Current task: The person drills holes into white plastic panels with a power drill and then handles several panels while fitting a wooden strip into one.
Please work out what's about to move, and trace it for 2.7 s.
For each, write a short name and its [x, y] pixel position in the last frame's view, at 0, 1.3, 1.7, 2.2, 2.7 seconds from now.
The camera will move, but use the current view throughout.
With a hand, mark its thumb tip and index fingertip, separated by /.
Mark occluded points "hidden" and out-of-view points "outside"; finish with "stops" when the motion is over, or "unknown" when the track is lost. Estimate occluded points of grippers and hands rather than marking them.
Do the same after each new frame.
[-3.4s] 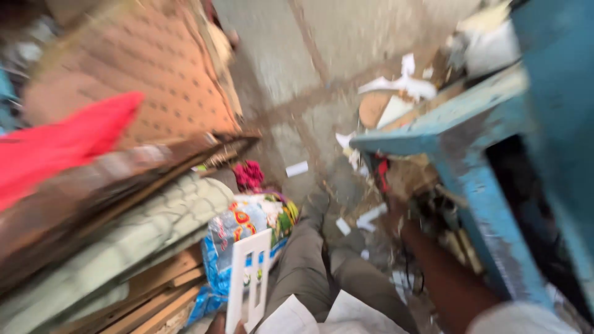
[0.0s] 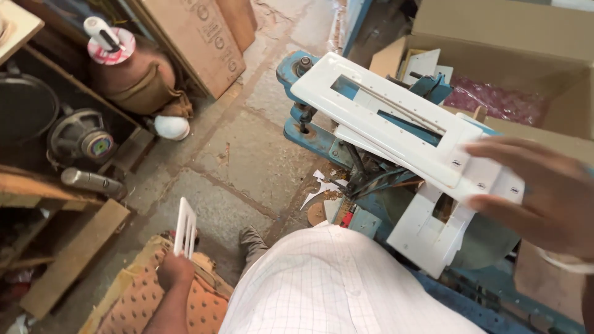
white plastic panel with two slots: [186, 230] [180, 201] [194, 182] [170, 209] [166, 216]
stack of white plastic panels: [399, 125] [546, 320] [470, 267] [447, 229] [446, 225]
left hand: [181, 252]/[178, 257] [170, 213]/[166, 217] [183, 193]/[178, 198] [160, 220]/[155, 225] [155, 228]/[152, 234]
right hand: [491, 197]/[490, 140] outside [440, 246]/[484, 248] [419, 195]/[467, 185] [430, 192]/[468, 174]

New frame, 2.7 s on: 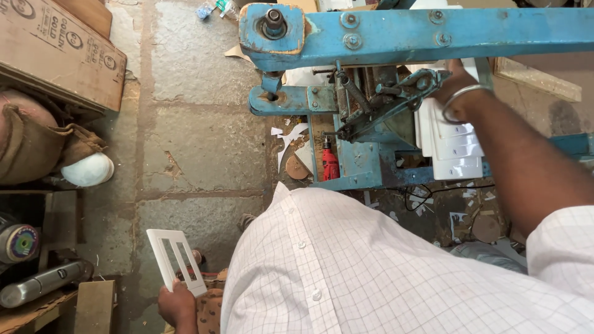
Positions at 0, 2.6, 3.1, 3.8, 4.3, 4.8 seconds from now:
white plastic panel with two slots: [176, 262] outside outside outside outside outside
stack of white plastic panels: [452, 116] outside outside outside outside outside
left hand: [176, 280]/[176, 286] outside outside outside outside outside
right hand: [427, 94]/[450, 60] outside outside outside outside outside

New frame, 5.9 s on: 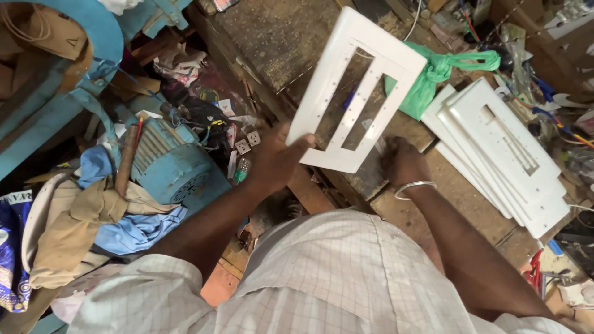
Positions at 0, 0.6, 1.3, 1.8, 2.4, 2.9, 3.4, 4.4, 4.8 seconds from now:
white plastic panel with two slots: [356, 91] [434, 162] [437, 225] stops
flat metal chisel: [379, 141] [498, 256] [478, 296] [473, 287] [465, 274] [475, 285] [445, 258] [437, 249] [478, 292]
left hand: [308, 136]/[311, 132] [387, 166]/[387, 161] [441, 206]/[445, 183] [408, 250]/[431, 198] [405, 250]/[432, 199] [404, 249]/[430, 199] [401, 250]/[431, 200] [393, 250]/[429, 201] [394, 251]/[429, 201]
right hand: [385, 157]/[392, 141] [481, 261]/[487, 255] [469, 301]/[487, 285] [461, 292]/[462, 272] [451, 281]/[446, 262] [451, 276]/[441, 261] [436, 265]/[428, 249] [422, 251]/[412, 236] [457, 285]/[452, 268]

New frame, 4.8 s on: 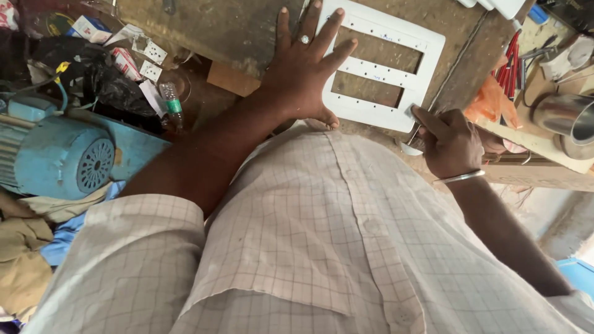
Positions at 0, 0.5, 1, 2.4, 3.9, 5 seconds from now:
flat metal chisel: [441, 128] [433, 124] [406, 104] [437, 97] [398, 72] [411, 75]
left hand: [331, 130]/[352, 40] [333, 130]/[352, 42] [333, 126]/[351, 40] [333, 126]/[344, 35] [331, 123]/[342, 25] [343, 113]/[329, 14]
right hand: [417, 128]/[408, 112] [412, 128]/[404, 111] [386, 116]/[375, 103] [409, 100]/[401, 86] [373, 83]/[361, 69] [380, 83]/[367, 68]

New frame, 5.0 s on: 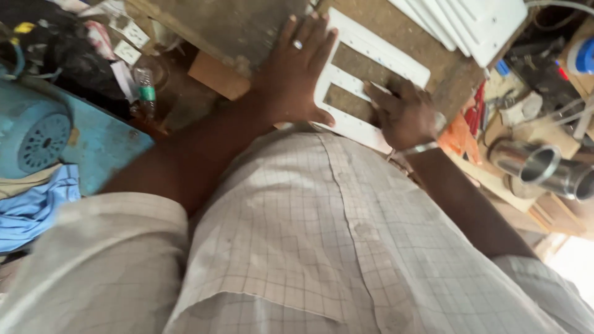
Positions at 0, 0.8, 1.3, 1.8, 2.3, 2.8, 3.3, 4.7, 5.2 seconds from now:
flat metal chisel: [399, 102] [436, 121] [432, 123] [407, 108] [403, 101] [418, 114] [427, 135] [442, 117] [441, 109]
left hand: [332, 127]/[333, 31] [330, 128]/[333, 32] [331, 129]/[335, 33] [331, 128]/[336, 32] [331, 126]/[336, 31] [332, 127]/[336, 33] [331, 130]/[347, 46] [326, 133]/[342, 68] [325, 133]/[342, 69]
right hand: [369, 104]/[360, 88] [404, 122]/[397, 104] [404, 122]/[398, 107] [390, 114]/[383, 98] [375, 107]/[366, 88] [392, 116]/[384, 98] [407, 130]/[405, 111] [421, 111]/[417, 93] [419, 104]/[410, 89]

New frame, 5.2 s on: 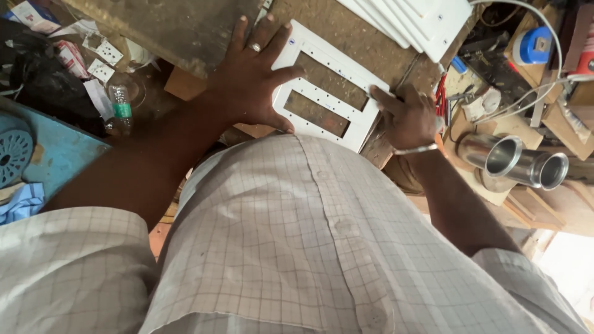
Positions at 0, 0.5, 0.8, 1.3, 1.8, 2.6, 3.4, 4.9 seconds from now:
flat metal chisel: [401, 107] [377, 91] [383, 96] [353, 72] [359, 75] [352, 54] [388, 139] [323, 109]
left hand: [289, 134]/[301, 71] [289, 136]/[301, 74] [290, 138]/[302, 77] [290, 136]/[303, 77] [288, 132]/[301, 69] [289, 135]/[288, 39] [289, 132]/[297, 46] [290, 136]/[299, 46]
right hand: [381, 102]/[371, 89] [367, 96]/[354, 80] [364, 98]/[352, 83] [342, 84]/[329, 65] [335, 79]/[320, 60] [328, 66]/[309, 58] [371, 138]/[356, 124] [303, 117]/[289, 98]

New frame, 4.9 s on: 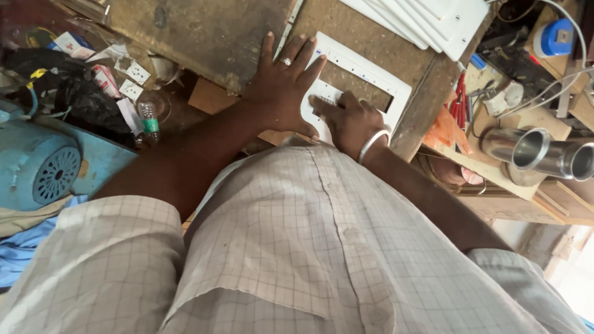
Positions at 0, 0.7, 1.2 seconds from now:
white plastic panel with two slots: [349, 99] [350, 105] [413, 92]
flat metal chisel: [345, 113] [400, 132] [480, 119]
left hand: [315, 141]/[321, 57] [310, 146]/[326, 80] [350, 86]/[360, 75]
right hand: [327, 122]/[313, 105] [376, 131]/[376, 112] [469, 135]/[476, 123]

